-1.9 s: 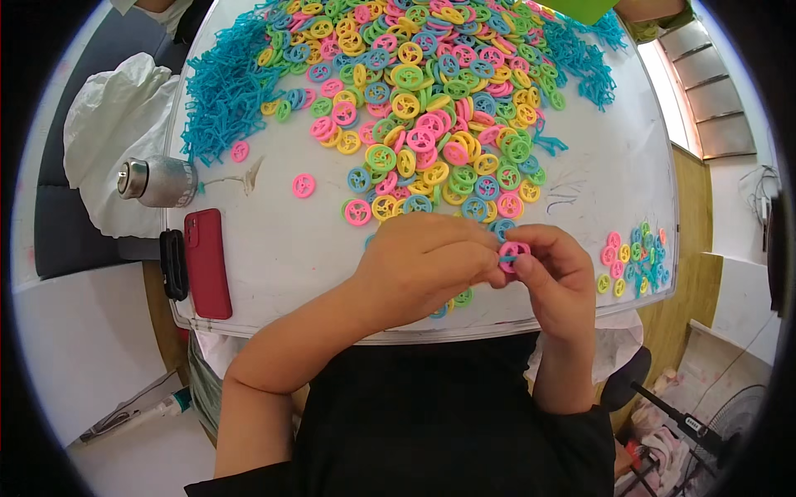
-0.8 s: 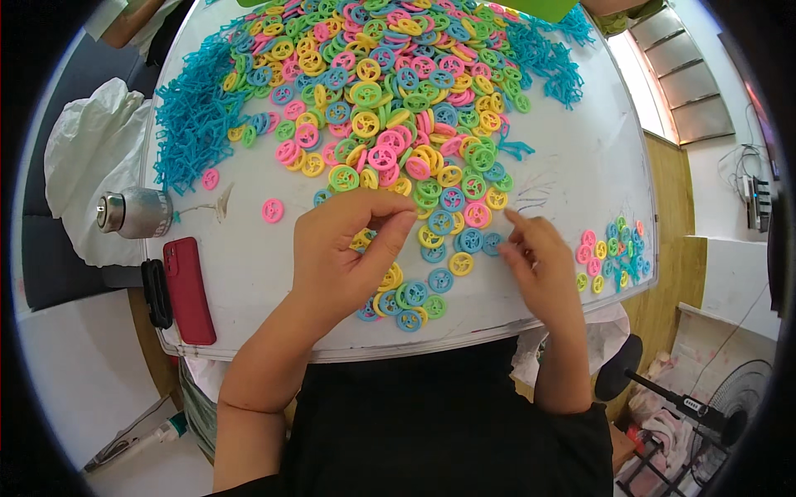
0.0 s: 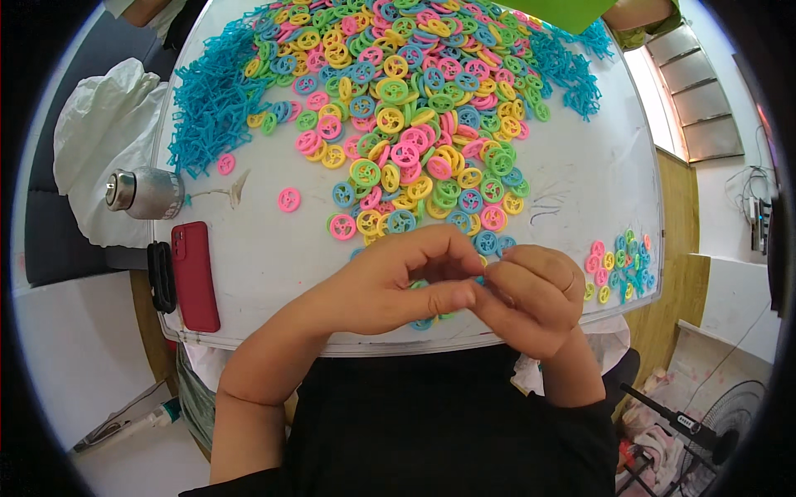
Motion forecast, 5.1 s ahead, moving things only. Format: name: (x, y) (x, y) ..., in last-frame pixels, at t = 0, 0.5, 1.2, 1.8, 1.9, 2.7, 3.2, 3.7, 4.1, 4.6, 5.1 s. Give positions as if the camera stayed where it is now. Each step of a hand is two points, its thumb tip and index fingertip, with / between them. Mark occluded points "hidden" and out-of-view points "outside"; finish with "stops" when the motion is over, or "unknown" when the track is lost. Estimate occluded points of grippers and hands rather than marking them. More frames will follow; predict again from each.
teal plastic bicycle frame: (480, 280) (448, 238) (455, 237) (454, 228) (462, 227) (459, 252) (439, 253) (444, 236) (472, 260) (482, 268) (474, 259)
blue plastic wheel: (505, 246) (506, 245) (526, 252) (486, 237) (485, 239) (487, 254) (452, 279) (455, 269) (486, 299) (490, 296) (490, 282)
blue plastic wheel: (486, 242) (486, 242) (486, 242) (486, 242) (486, 242) (486, 242) (486, 242) (501, 236) (493, 246) stops
left hand: (464, 304)/(477, 269) (456, 250)/(457, 229) (455, 245)/(462, 225) (454, 245)/(467, 230) (454, 252)/(466, 229) (468, 276)/(464, 226) (446, 245)/(465, 211) (437, 226)/(442, 203) (467, 254)/(471, 244) (474, 272)/(477, 257) (462, 260)/(462, 245)
right hand: (482, 287)/(477, 284) (513, 259)/(518, 233) (522, 257)/(527, 234) (496, 223)/(488, 219) (496, 224)/(489, 216) (488, 272)/(481, 234) (524, 227)/(514, 202) (512, 247)/(505, 229) (510, 239)/(498, 237) (509, 231)/(500, 235) (509, 233)/(497, 231)

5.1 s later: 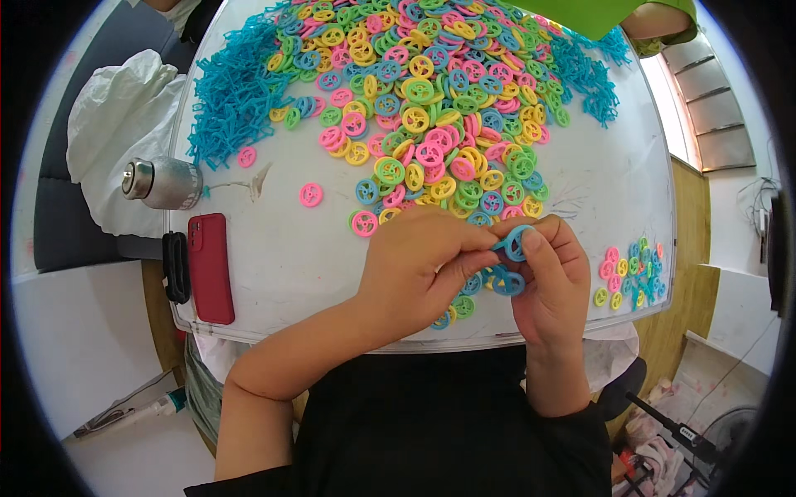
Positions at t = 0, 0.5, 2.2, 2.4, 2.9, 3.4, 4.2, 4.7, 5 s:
blue plastic wheel: (509, 283) (492, 290) hidden hidden hidden hidden hidden hidden hidden
bunch of teal plastic bicycle frames: (586, 81) (586, 81) (584, 83) (580, 84) (577, 173) (572, 182) stops
left hand: (483, 260)/(483, 246) (482, 266)/(482, 252) (474, 267)/(478, 255) (477, 273)/(483, 262) (486, 284)/(493, 274) stops
right hand: (529, 235)/(517, 233) (518, 254)/(521, 215) (555, 42)/(577, 37) (565, 49)/(572, 55) (593, 140)/(585, 146) (571, 99)/(580, 66) (594, 226)/(590, 201) (594, 162)/(586, 144) (587, 162)/(582, 145)

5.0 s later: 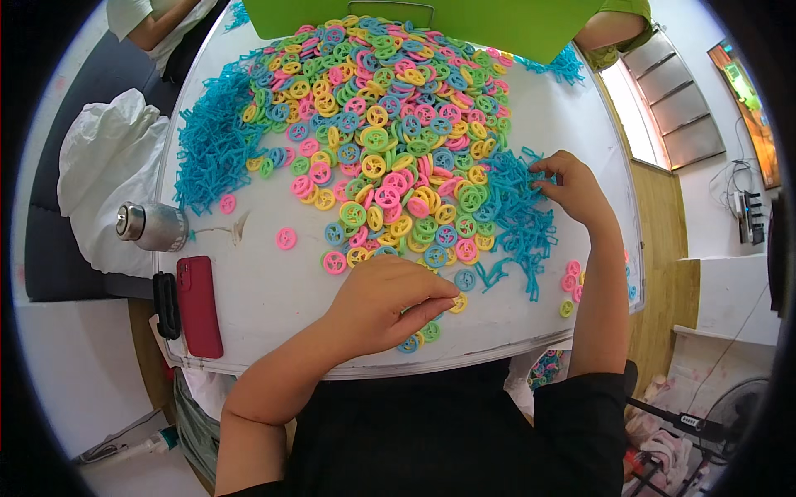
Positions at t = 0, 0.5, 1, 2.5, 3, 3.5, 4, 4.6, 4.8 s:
teal plastic bicycle frame: hidden hidden hidden (452, 273) (430, 261) (407, 242) (446, 273) (444, 278) (435, 279)
left hand: (446, 306)/(452, 297) (449, 307)/(453, 298) (448, 310)/(452, 301) (436, 270)/(430, 254) (429, 273)/(430, 249) (417, 255)/(415, 235) (442, 282)/(450, 262) (444, 287)/(449, 255) (448, 293)/(445, 253)
right hand: (543, 185)/(538, 169) (547, 178)/(547, 163) (544, 201)/(540, 185) (460, 289)/(463, 264) (472, 275)/(470, 257) (484, 297)/(477, 279) (484, 274)/(482, 264) (472, 260)/(468, 245) (472, 273)/(471, 241)

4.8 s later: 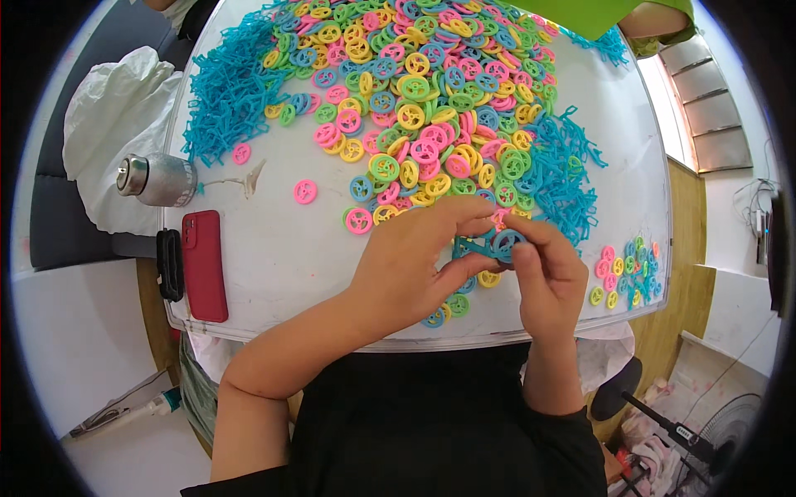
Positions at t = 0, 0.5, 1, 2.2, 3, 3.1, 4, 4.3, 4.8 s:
teal plastic bicycle frame: (474, 247) (485, 249) (477, 225) (484, 251) (481, 255) (481, 255) hidden hidden hidden
blue plastic wheel: (506, 246) (509, 250) (495, 237) (486, 260) (476, 280) (476, 280) hidden hidden hidden
teal plastic bicycle frame: hidden hidden hidden hidden hidden hidden (564, 267) (571, 276) (475, 249)
left hand: (486, 265)/(488, 219) (484, 274)/(478, 231) (453, 228)/(475, 202) (481, 253)/(490, 236) (482, 257)/(479, 244) (482, 257)/(480, 244) (469, 245)/(478, 233) (462, 236)/(472, 227) (483, 289)/(494, 235)
right hand: (513, 245)/(515, 209) (509, 260)/(503, 226) (495, 248)/(499, 230) (515, 229)/(509, 223) (493, 261)/(504, 218) (495, 263)/(505, 220) (580, 317)/(589, 308) (578, 289)/(585, 282) (502, 264)/(497, 241)

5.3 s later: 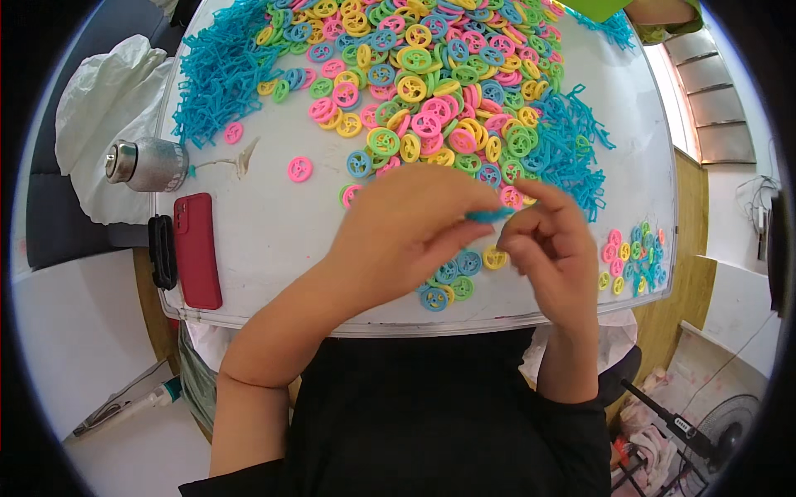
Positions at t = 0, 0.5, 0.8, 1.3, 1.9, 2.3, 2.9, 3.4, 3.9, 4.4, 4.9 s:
teal plastic bicycle frame: (489, 216) (461, 187) (489, 211) (511, 224) (491, 227) (504, 229) (471, 191) (491, 224) (500, 228) (495, 238) (489, 248)
blue plastic wheel: (468, 263) (488, 258) (519, 214) (518, 207) (515, 230) (515, 238) (484, 220) (501, 249) (511, 255) (495, 265) (479, 276)
blue plastic wheel: hidden hidden hidden hidden hidden hidden (460, 264) (527, 234) (523, 232) (519, 229) (519, 240)
left hand: (471, 235)/(488, 204) (466, 197)/(471, 172) (483, 221)/(490, 196) (481, 232)/(498, 205) (488, 257)/(488, 206) (474, 236)/(499, 209) (464, 199)/(466, 172) (483, 229)/(489, 207) (487, 241)/(495, 221) (491, 245)/(497, 233) (491, 249)/(490, 231)
right hand: (506, 247)/(508, 211) (493, 267)/(492, 238) (523, 216)/(520, 197) (529, 203)/(522, 191) (514, 241)/(510, 199) (522, 227)/(507, 199) (471, 276)/(468, 252) (542, 237)/(537, 234) (536, 231)/(539, 237) (524, 223)/(517, 210) (503, 256)/(517, 208)

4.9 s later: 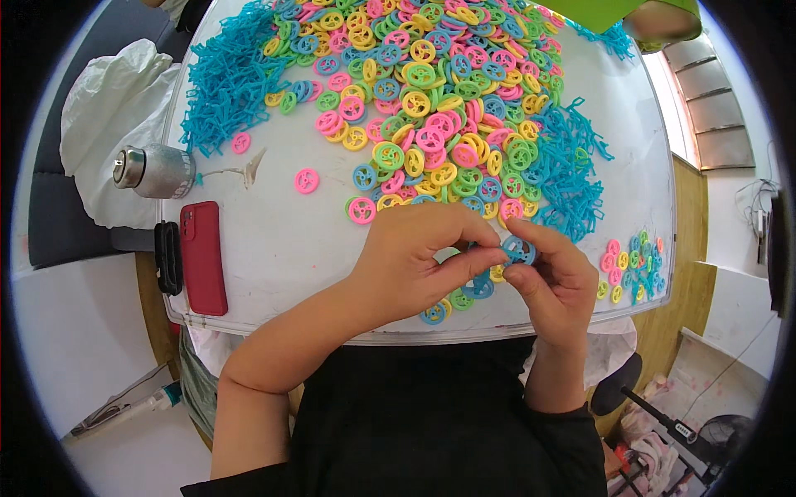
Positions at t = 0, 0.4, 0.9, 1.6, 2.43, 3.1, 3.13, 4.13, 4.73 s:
teal plastic bicycle frame: hidden hidden hidden (590, 247) (468, 213) (478, 228) (479, 226) (509, 242) (481, 240)
green plastic wheel: hidden hidden (472, 261) (467, 262) (463, 263) (523, 232) (523, 232) (528, 236) (492, 269)
left hand: (491, 260)/(490, 243) (496, 273)/(500, 250) (481, 244)/(490, 223) (482, 246)/(493, 220) (467, 223)/(480, 196) (478, 243)/(502, 223) (478, 245)/(503, 224) (498, 277)/(513, 230) (478, 229)/(481, 210)
right hand: (503, 267)/(516, 220) (520, 271)/(510, 234) (594, 362)/(603, 345) (579, 255)/(579, 248) (476, 267)/(476, 244) (527, 224)/(522, 220) (528, 223)/(521, 219) (531, 241)/(516, 207) (466, 311)/(466, 285)

